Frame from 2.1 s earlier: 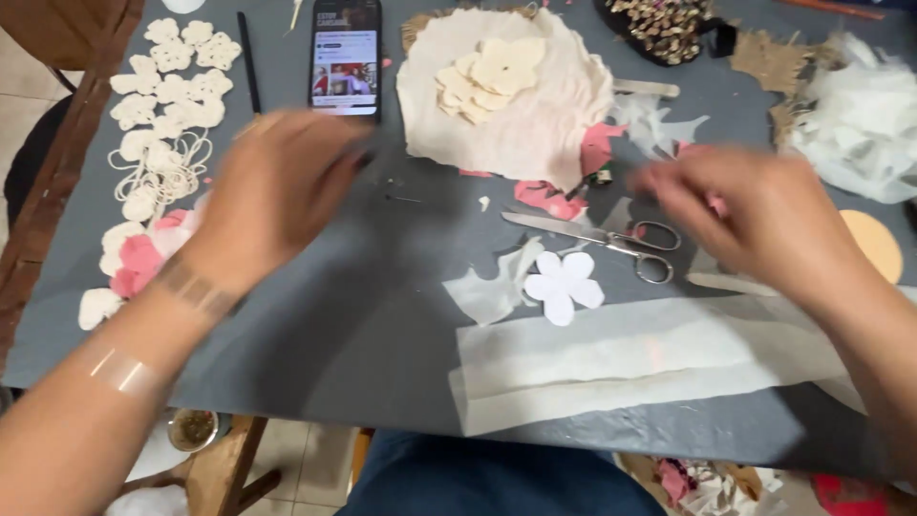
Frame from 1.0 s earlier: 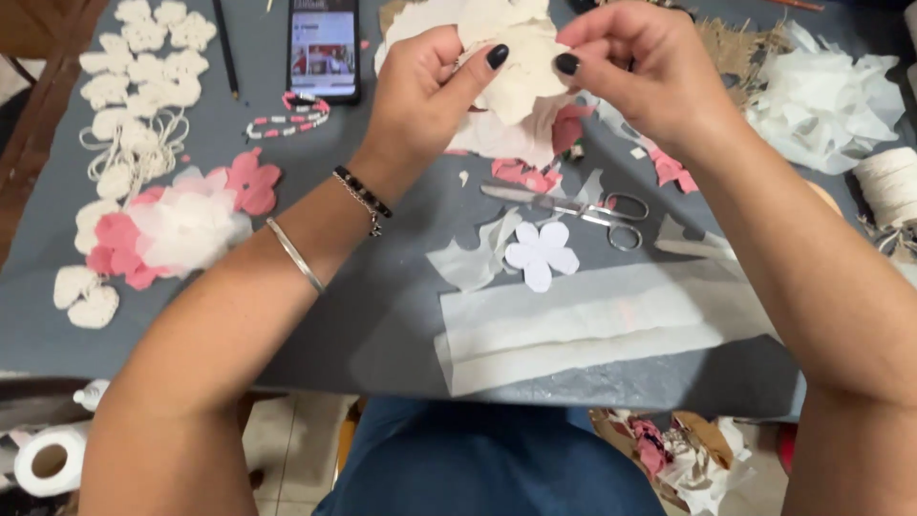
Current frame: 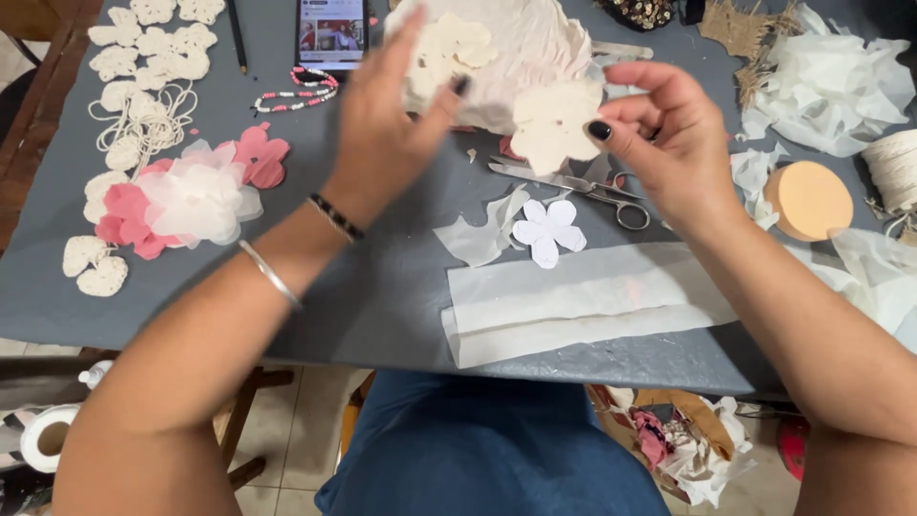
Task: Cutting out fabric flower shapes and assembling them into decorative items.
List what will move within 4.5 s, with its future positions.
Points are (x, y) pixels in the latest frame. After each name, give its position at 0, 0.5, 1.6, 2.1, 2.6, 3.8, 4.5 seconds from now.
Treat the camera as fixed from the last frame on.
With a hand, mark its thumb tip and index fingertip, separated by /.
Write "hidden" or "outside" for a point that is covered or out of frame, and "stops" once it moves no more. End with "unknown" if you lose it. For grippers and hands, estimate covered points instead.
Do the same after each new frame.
cream fabric flower cutout: (556, 126) (562, 161) (537, 203) (537, 212) (536, 213) (551, 179) (545, 192)
cream fabric flower cutout: (427, 75) (403, 66) stops
left hand: (466, 96)/(428, 21) (542, 120)/(488, 165) (531, 171)/(542, 153) (523, 179)/(541, 163) (518, 196)/(544, 188) (512, 177)/(540, 155) (508, 182)/(511, 145)
right hand: (596, 126)/(612, 81) (600, 124)/(592, 144) (563, 176)/(570, 165) (562, 190)/(563, 176) (567, 193)/(570, 191) (572, 203)/(571, 194) (566, 217)/(560, 206)

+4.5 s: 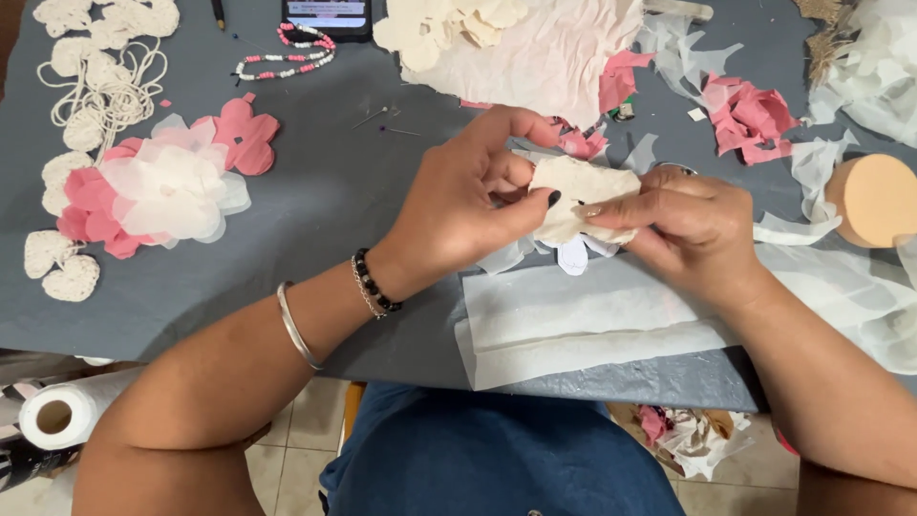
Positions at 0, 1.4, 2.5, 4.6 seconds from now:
cream fabric flower cutout: (582, 201) (588, 201) (569, 200) (538, 150)
left hand: (539, 190)/(546, 146) (554, 222)/(578, 213) (556, 238)/(567, 230) (517, 166)/(548, 152)
right hand: (603, 230)/(597, 215) (605, 224)/(604, 212) (611, 227)/(612, 221) outside

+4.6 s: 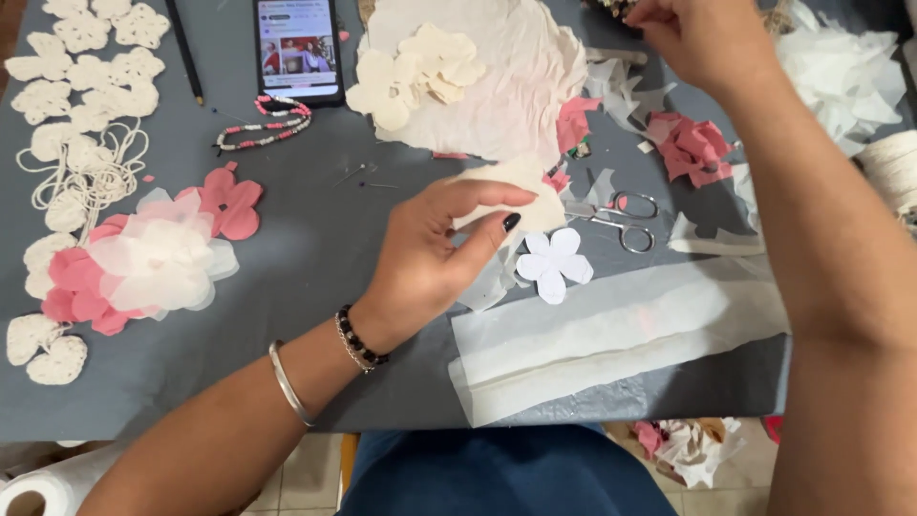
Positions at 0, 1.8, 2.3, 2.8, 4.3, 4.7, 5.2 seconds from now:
cream fabric flower cutout: (516, 201) (529, 245) (529, 240) (528, 238) (576, 414) (573, 422) (579, 432)
orange-handled paintbrush: hidden outside outside hidden (609, 373) (599, 377) (602, 383)
left hand: (499, 216)/(525, 202) (514, 253)/(536, 245) (511, 252)/(538, 242) (515, 249)/(539, 241) (568, 395)/(569, 389) (567, 406)/(555, 411) (570, 401)/(560, 404)

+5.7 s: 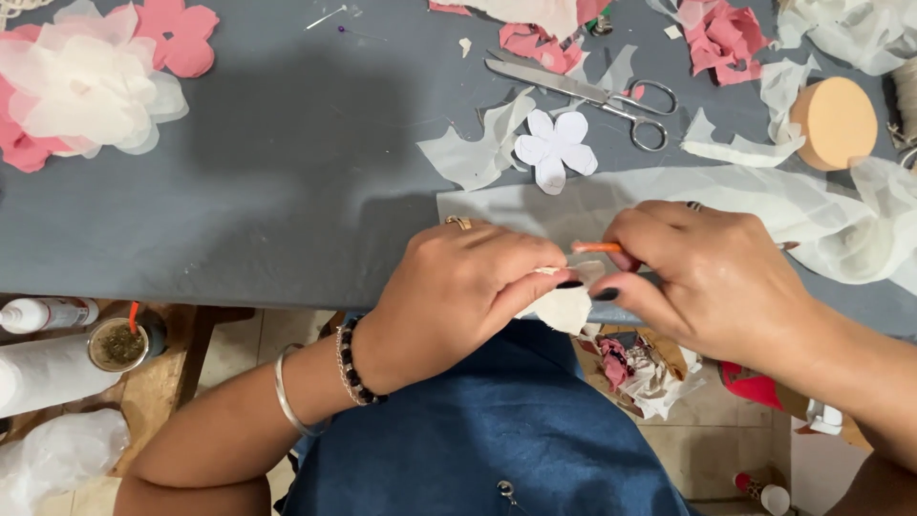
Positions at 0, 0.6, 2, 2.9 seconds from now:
cream fabric flower cutout: (562, 301) (591, 295) (583, 295) (561, 318)
orange-handled paintbrush: (610, 248) (585, 280) hidden (572, 266)
right hand: (601, 274)/(621, 261) (603, 282)/(666, 317) (616, 268)/(599, 304) (597, 272)/(629, 296)

